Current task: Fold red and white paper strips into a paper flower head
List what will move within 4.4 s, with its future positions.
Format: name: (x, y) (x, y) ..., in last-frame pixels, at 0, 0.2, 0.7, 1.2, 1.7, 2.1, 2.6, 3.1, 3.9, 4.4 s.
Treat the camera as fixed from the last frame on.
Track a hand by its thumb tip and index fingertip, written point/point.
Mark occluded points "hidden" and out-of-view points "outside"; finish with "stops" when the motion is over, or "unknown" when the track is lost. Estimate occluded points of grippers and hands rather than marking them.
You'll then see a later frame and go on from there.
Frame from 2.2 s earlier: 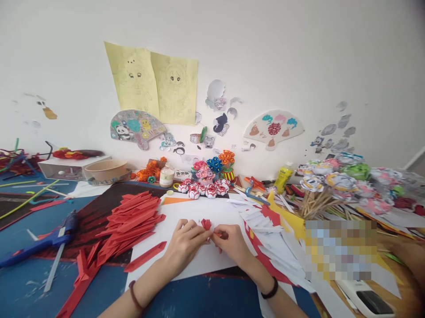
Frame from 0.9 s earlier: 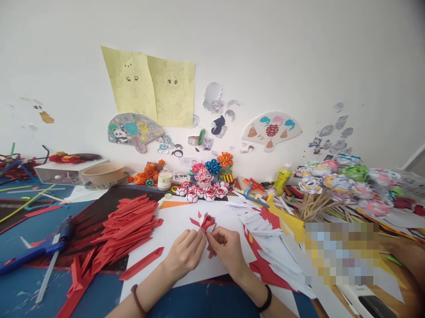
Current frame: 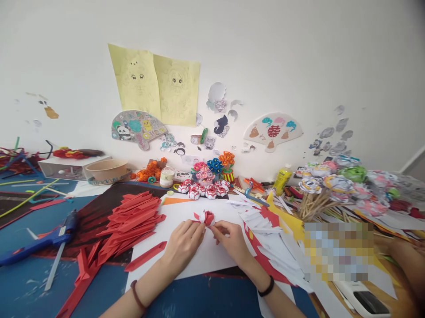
red and white paper flower head: (207, 220) (208, 221) (207, 224) (207, 223) (208, 222) (208, 223) (207, 223) (207, 224) (209, 231) (210, 227)
left hand: (203, 231)/(206, 227) (204, 233)/(208, 230) (206, 235)/(208, 233) (206, 234)/(208, 233) (207, 235)/(208, 233) (207, 235)/(210, 231) (206, 235)/(211, 230) (207, 236)/(208, 237) (204, 237)/(208, 243) (207, 230)/(207, 235)
right hand: (211, 226)/(212, 233) (212, 226)/(212, 231) (209, 235)/(211, 231) (211, 233)/(212, 232) (212, 234)/(210, 231) (215, 232)/(213, 237) (215, 231)/(214, 238) (213, 233)/(213, 241) (218, 235)/(216, 248) (217, 225)/(214, 227)

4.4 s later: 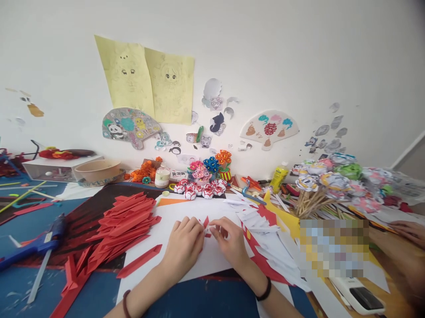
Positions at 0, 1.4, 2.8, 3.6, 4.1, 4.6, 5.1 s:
red and white paper flower head: (207, 229) (201, 233) (202, 230) (199, 233) (202, 226) (203, 228) (205, 235)
left hand: (203, 232)/(203, 237) (198, 223)/(193, 230) (203, 228)/(202, 232) (197, 224)/(194, 230) (197, 224)/(199, 225) (200, 234)/(200, 218) (200, 239)/(202, 237)
right hand: (214, 227)/(211, 229) (208, 234)/(208, 243) (208, 236)/(208, 247) (207, 237)/(206, 245) (211, 229)/(209, 234) (214, 228)/(208, 230) (216, 231)/(207, 231)

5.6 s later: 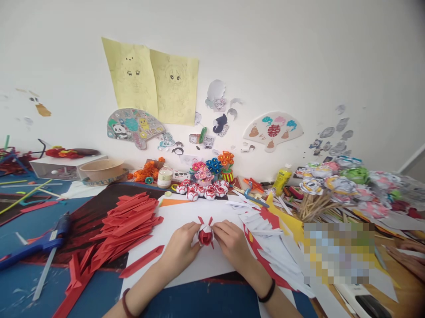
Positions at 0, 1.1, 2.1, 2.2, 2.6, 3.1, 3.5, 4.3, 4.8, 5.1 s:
left hand: (199, 239)/(203, 237) (204, 235)/(206, 216) (206, 231)/(205, 215) (206, 229)/(206, 216) (203, 225)/(204, 215) (203, 238)/(205, 224) (204, 240)/(205, 225) (207, 240)/(206, 227) (201, 232)/(203, 228) (202, 233)/(203, 229)
right hand: (218, 231)/(210, 230) (211, 237)/(214, 251) (214, 236)/(216, 250) (213, 236)/(216, 251) (215, 230)/(214, 240) (215, 231)/(211, 234) (209, 249)/(209, 221) (209, 242)/(209, 223) (214, 233)/(213, 222) (213, 234)/(211, 223)

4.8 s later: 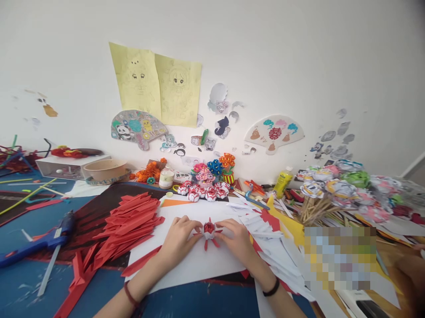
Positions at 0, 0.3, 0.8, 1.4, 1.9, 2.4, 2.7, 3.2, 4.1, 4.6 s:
left hand: (201, 233)/(204, 228) (202, 234)/(204, 230) (208, 249)/(207, 244) (206, 238)/(208, 236) (207, 239)/(210, 236) (207, 236)/(211, 235) (205, 235)/(212, 234) (205, 240)/(206, 243) (207, 246)/(205, 250) (208, 250)/(205, 255)
right hand: (215, 234)/(214, 223) (213, 235)/(212, 224) (216, 239)/(212, 221) (212, 238)/(209, 236) (213, 238)/(210, 235) (217, 235)/(211, 236) (216, 236)/(210, 235) (213, 238)/(209, 239) (215, 240)/(211, 249) (215, 239)/(215, 251)

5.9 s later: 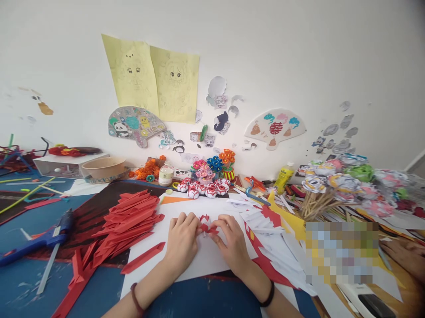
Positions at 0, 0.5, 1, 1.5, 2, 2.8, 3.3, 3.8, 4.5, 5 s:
left hand: (195, 227)/(199, 232) (201, 229)/(204, 236) (204, 223)/(203, 231) (204, 223)/(204, 228) (202, 223)/(203, 232) (202, 225)/(205, 223) (208, 233)/(205, 220) (194, 224)/(197, 213) (202, 230)/(204, 217) (202, 229)/(204, 216)
right hand: (211, 232)/(210, 229) (210, 234)/(210, 239) (210, 234)/(207, 236) (211, 237)/(208, 241) (210, 240)/(207, 245) (218, 225)/(215, 228) (216, 226)/(214, 231) (217, 225)/(215, 222) (216, 228)/(214, 230) (216, 232)/(215, 236)

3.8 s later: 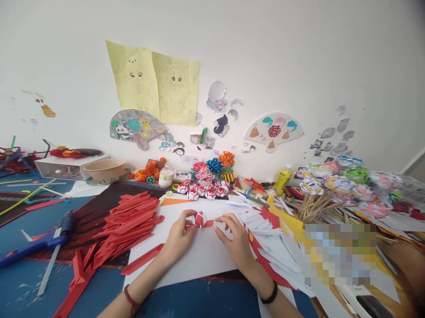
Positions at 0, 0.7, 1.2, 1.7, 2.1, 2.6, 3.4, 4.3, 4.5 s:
red and white paper flower head: (200, 220) (205, 227) (204, 224) (205, 227) (204, 225) (208, 225) (206, 224) (206, 230) (206, 228)
left hand: (194, 225)/(197, 214) (202, 231)/(204, 218) (202, 230)/(204, 217) (204, 232)/(205, 219) (202, 231)/(205, 218) (206, 233)/(210, 232) (206, 237)/(210, 234) (204, 244)/(205, 253) (202, 237)/(208, 243)
right hand: (217, 226)/(215, 223) (216, 229)/(214, 230) (215, 233)/(215, 237) (214, 232)/(212, 237) (217, 235)/(213, 235) (217, 235)/(214, 241) (213, 237)/(209, 238) (215, 243)/(214, 254) (214, 236)/(213, 248)

